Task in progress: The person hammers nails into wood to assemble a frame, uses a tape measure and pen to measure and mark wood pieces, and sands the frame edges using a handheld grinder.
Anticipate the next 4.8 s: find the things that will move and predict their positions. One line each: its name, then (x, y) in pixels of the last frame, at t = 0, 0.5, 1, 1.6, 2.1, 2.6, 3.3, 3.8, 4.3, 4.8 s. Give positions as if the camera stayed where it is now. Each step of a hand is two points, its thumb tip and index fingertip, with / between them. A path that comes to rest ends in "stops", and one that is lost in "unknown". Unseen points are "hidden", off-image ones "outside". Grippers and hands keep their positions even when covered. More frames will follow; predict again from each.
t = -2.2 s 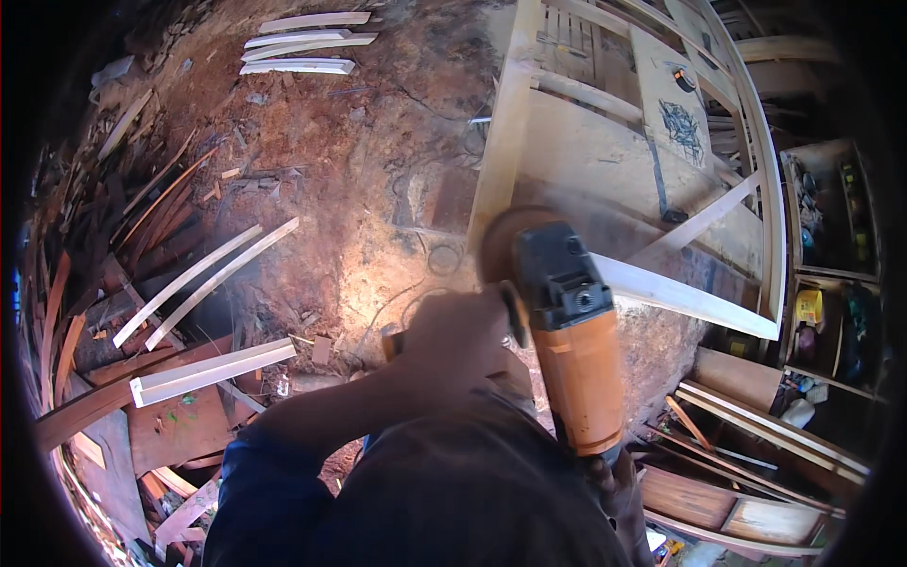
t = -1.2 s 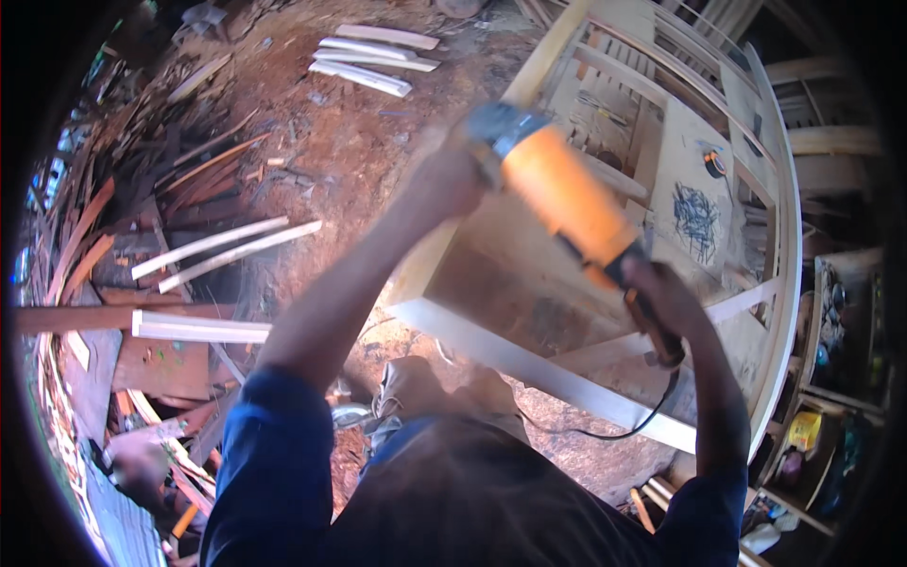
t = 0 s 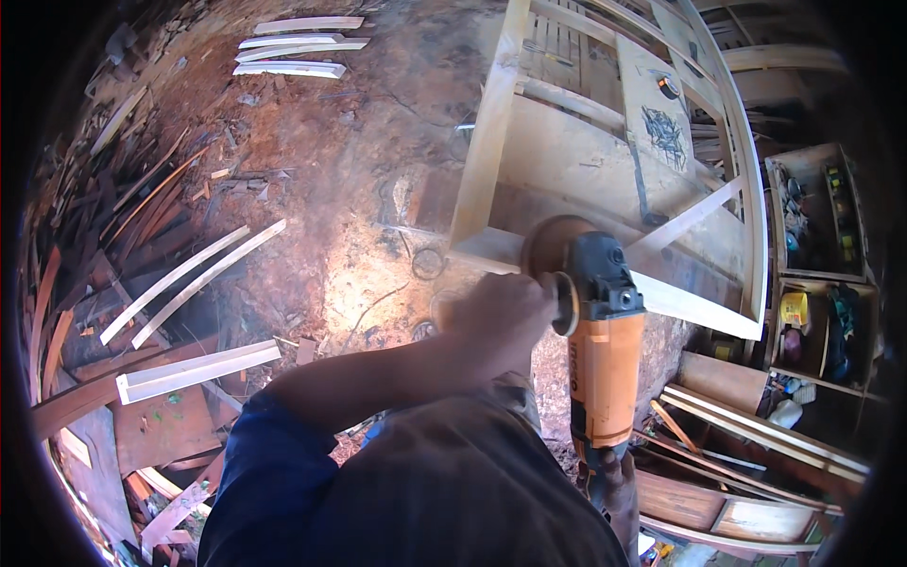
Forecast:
orange angle grinder: (605, 361) (526, 321) (696, 379) (762, 371) (790, 322) (774, 337) (778, 322) (779, 320) (775, 322) (784, 231)
left hand: (536, 322)/(536, 301) (462, 303)/(439, 281) (670, 358)/(667, 341) (753, 363)/(751, 352) (783, 326)/(773, 320) (777, 353)/(768, 358) (775, 345)/(768, 349) (774, 348)/(769, 350) (772, 348)/(765, 352) (773, 238)/(768, 235)
right hand: (608, 456)/(591, 449) (579, 423)/(579, 401) (706, 445)/(689, 431) (766, 415)/(754, 407) (798, 354)/(787, 347) (791, 343)/(781, 327) (794, 328)/(783, 316) (795, 318)/(785, 305) (793, 323)/(781, 306) (796, 245)/(789, 246)

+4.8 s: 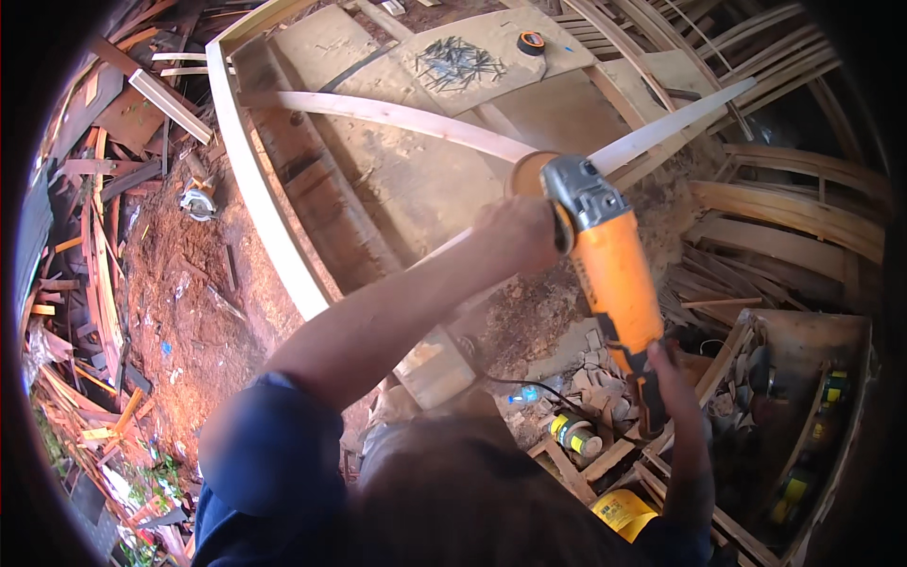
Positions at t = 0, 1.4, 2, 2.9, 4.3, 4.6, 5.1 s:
orange angle grinder: (614, 272) (485, 384) (463, 399) (448, 395) (595, 268) (490, 335) (484, 364)
left hand: (543, 238)/(536, 230) (369, 400)/(365, 388) (360, 409)/(351, 396) (359, 407)/(347, 402) (512, 262)/(509, 253) (390, 359)/(385, 354) (379, 384)/(373, 375)
right hand: (651, 343)/(641, 348) (549, 453)/(565, 416) (527, 470)/(538, 428) (521, 462)/(536, 415) (651, 331)/(645, 326) (566, 399)/(580, 366) (557, 429)/(578, 392)

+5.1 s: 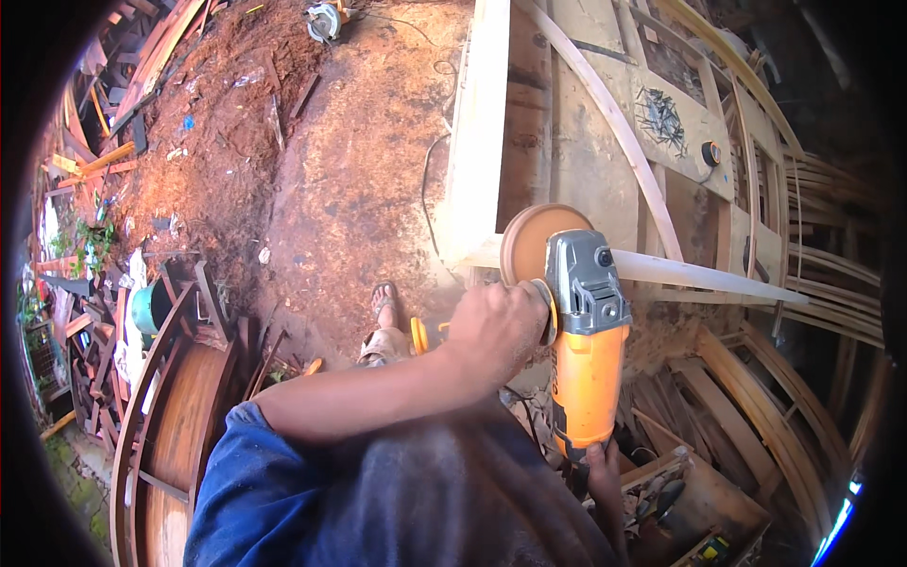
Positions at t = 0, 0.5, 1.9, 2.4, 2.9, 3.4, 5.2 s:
orange angle grinder: (587, 361) (567, 354) (577, 367) (446, 354) (430, 166) (334, 259) (675, 368)
left hand: (509, 322)/(508, 310) (500, 325)/(486, 319) (545, 295)/(538, 290) (418, 254)/(418, 239) (424, 98)/(435, 81) (398, 188)/(415, 186) (671, 315)/(662, 281)
right hand: (585, 444)/(598, 425) (585, 437)/(589, 410) (557, 446)/(559, 429) (394, 435)/(413, 417) (342, 243)/(382, 273) (225, 256)/(262, 280) (663, 418)/(633, 418)

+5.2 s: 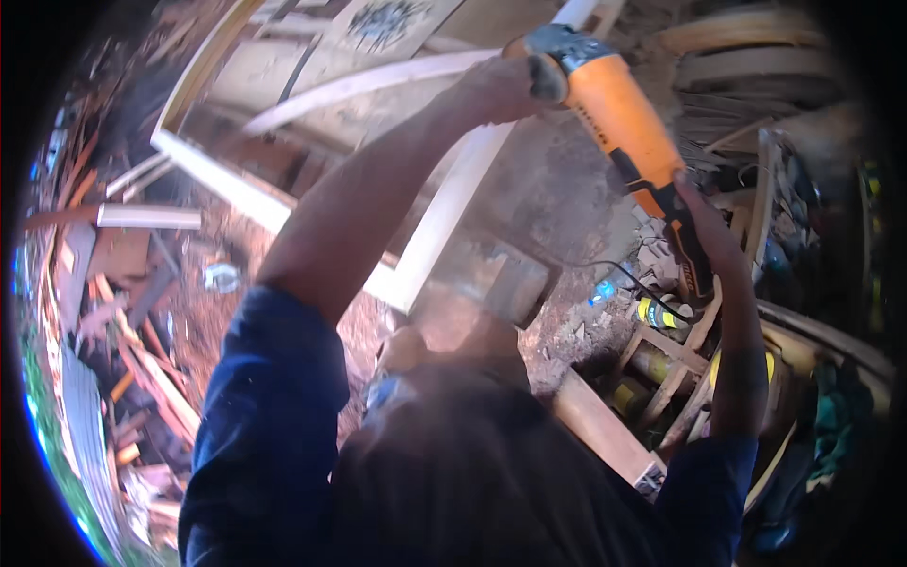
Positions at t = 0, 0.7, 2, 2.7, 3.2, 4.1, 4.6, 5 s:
orange angle grinder: (626, 128) (359, 385) (93, 188) (97, 159) (126, 76) (213, 27) (198, 28) (211, 32)
left hand: (555, 110)/(516, 103) (400, 368)/(387, 359) (137, 187)/(140, 186) (116, 194)/(117, 193) (138, 91)/(138, 91) (163, 117)/(165, 119) (147, 119)/(148, 119) (155, 112)/(156, 114)
right hand: (681, 172)/(667, 201) (537, 429)/(542, 396) (141, 200)/(159, 193) (126, 183)/(143, 171) (143, 113)/(157, 105) (231, 50)/(233, 51) (210, 46)/(210, 49) (234, 47)/(235, 49)

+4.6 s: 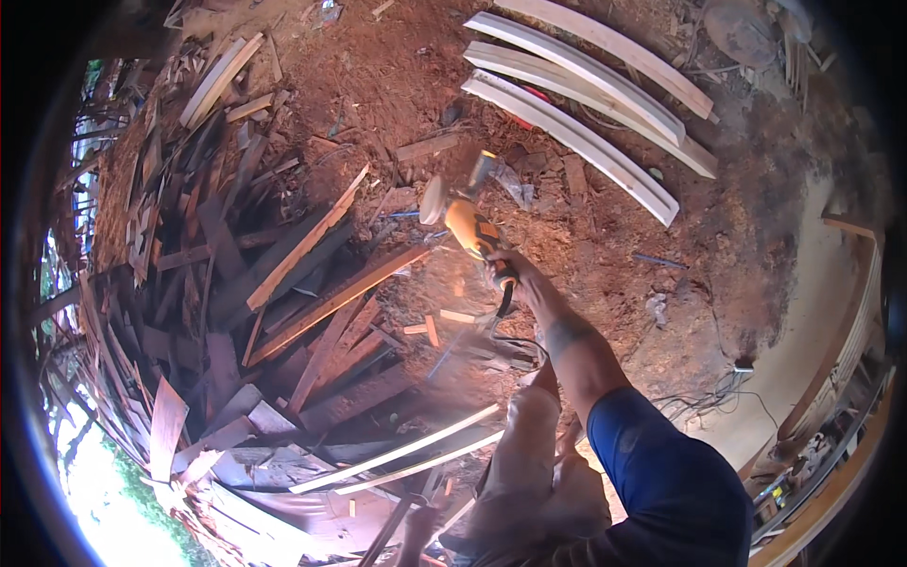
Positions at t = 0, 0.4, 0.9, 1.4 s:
orange angle grinder: (468, 227) (488, 212) (541, 247) hidden
left hand: (439, 512)/(443, 512) (465, 507)/(467, 505) (469, 434)/(470, 430) (762, 340)/(755, 337)
right hand: (490, 257)/(488, 261) (551, 254)/(555, 263) (670, 460)/(670, 460) unknown

